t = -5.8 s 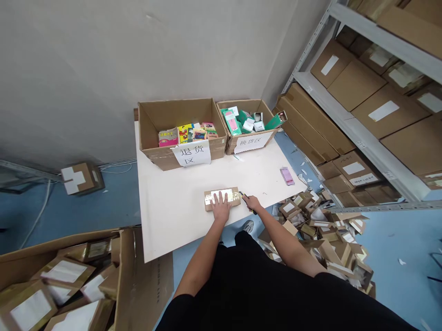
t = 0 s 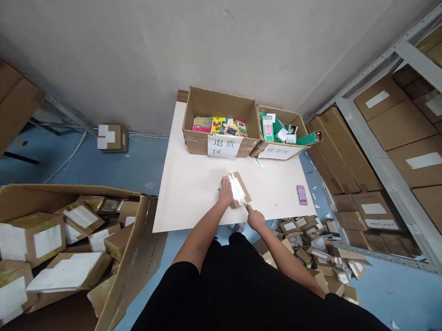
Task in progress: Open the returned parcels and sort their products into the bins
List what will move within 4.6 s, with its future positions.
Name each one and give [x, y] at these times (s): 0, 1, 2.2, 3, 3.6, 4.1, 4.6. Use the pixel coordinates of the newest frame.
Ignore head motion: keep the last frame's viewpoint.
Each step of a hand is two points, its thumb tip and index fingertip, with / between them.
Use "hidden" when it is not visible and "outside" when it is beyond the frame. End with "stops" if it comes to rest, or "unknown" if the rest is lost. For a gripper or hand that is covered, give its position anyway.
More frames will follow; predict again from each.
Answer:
small brown cardboard parcel: [235, 189] [243, 186] [244, 187] [245, 188] [248, 186] [251, 183] [245, 185]
black and yellow utility knife: [248, 207] [262, 178] [268, 187] [268, 189] [262, 193] [265, 169] [265, 184]
left hand: [235, 202]/[230, 182] [246, 203]/[238, 192] [244, 193]/[240, 183] [245, 195]/[241, 184] [242, 186]/[237, 180] [245, 190]/[244, 184] [244, 195]/[244, 182]
right hand: [249, 216]/[246, 205] [255, 180]/[261, 177] [262, 184]/[266, 192] [262, 185]/[266, 194] [256, 190]/[259, 191] [258, 172]/[261, 172] [256, 187]/[262, 186]

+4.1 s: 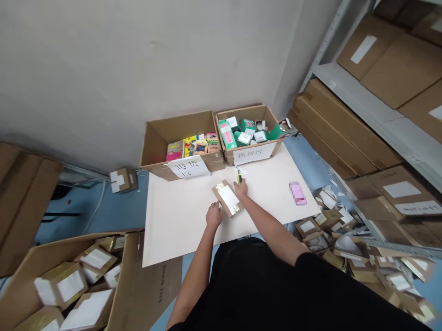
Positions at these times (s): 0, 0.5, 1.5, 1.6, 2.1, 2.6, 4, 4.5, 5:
black and yellow utility knife: [240, 178] [245, 193] [240, 194] [240, 194] [242, 200] [261, 210] [257, 193] stops
left hand: [220, 207]/[220, 200] [222, 212]/[223, 197] [227, 208]/[222, 197] [227, 208]/[222, 197] [226, 208]/[222, 196] [221, 205]/[217, 193] [220, 203]/[220, 210] [220, 207]/[219, 211] [215, 208]/[215, 211]
right hand: [233, 184]/[238, 183] [236, 200]/[244, 196] [239, 200]/[242, 202] [239, 203]/[240, 201] [240, 208]/[242, 208] [258, 206]/[258, 207] [228, 203]/[232, 195] [233, 204]/[233, 191] [238, 203]/[235, 191]

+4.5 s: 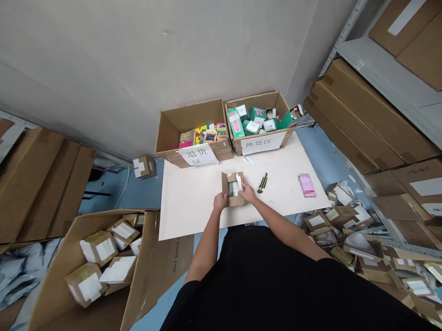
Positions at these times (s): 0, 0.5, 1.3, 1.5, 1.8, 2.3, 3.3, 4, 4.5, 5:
left hand: [226, 194]/[225, 197] [222, 195]/[222, 197] [235, 199]/[234, 203] [240, 206]/[236, 200] [238, 213]/[234, 192] [237, 211]/[234, 193] [237, 212]/[235, 207] [238, 211]/[236, 208] stops
right hand: [239, 192]/[240, 180] [244, 191]/[241, 179] [242, 188]/[234, 180] [240, 183]/[232, 172] [240, 182]/[234, 173] [233, 195]/[228, 193] [240, 203]/[229, 189] [238, 180]/[234, 179] [230, 193]/[232, 183] [228, 185]/[226, 181]

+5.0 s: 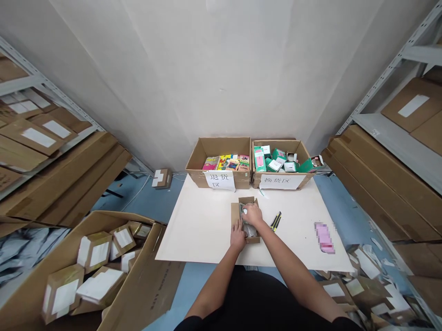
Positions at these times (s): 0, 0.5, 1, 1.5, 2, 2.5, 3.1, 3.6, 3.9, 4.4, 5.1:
small brown cardboard parcel: [247, 221] [221, 215] [210, 215] stops
green and white product box: [246, 213] [253, 204] [245, 211] [245, 210] [245, 209] [246, 215] [245, 214] [247, 220] stops
pale green bottle with silver lid: hidden hidden hidden hidden [246, 212] [247, 214] [246, 190] [248, 190] [244, 190] [251, 188] [251, 187]
left hand: [247, 243]/[246, 240] [219, 237]/[219, 235] [207, 232]/[209, 228] [245, 214]/[243, 204] [241, 212]/[245, 204] [247, 226]/[247, 209] [248, 225]/[243, 207] [251, 195]/[240, 172] [251, 184]/[233, 162] [256, 182]/[229, 154] [255, 181]/[231, 152]
right hand: [243, 214]/[242, 209] [255, 202]/[254, 197] [246, 215]/[247, 201] [251, 200]/[258, 197] [251, 212]/[249, 204] [245, 221]/[249, 212] [244, 187]/[250, 180] [242, 179]/[250, 173] [252, 196]/[247, 173] [248, 207]/[255, 170] [247, 203]/[258, 167]

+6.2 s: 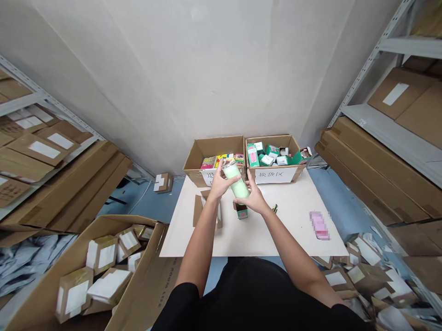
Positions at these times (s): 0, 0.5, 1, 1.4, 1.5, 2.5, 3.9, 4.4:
green and white product box: [241, 211] [241, 211] [242, 210] [241, 206] [242, 206] [239, 207] [257, 156] [264, 142]
pale green bottle with silver lid: [236, 181] [236, 189] [236, 197] [239, 202] [239, 202] hidden hidden hidden
left hand: [239, 177]/[221, 157] [232, 180]/[230, 172] [233, 192]/[230, 187] [240, 205]/[239, 202] [241, 206]/[240, 203] [238, 213]/[238, 206] [254, 156]/[251, 152] [253, 145]/[251, 136]
right hand: [235, 199]/[248, 169] [243, 201]/[245, 184] [245, 201]/[248, 205] [245, 203]/[248, 206] [246, 203]/[248, 206] [246, 209]/[246, 205] [261, 155]/[261, 156] [266, 149]/[271, 142]

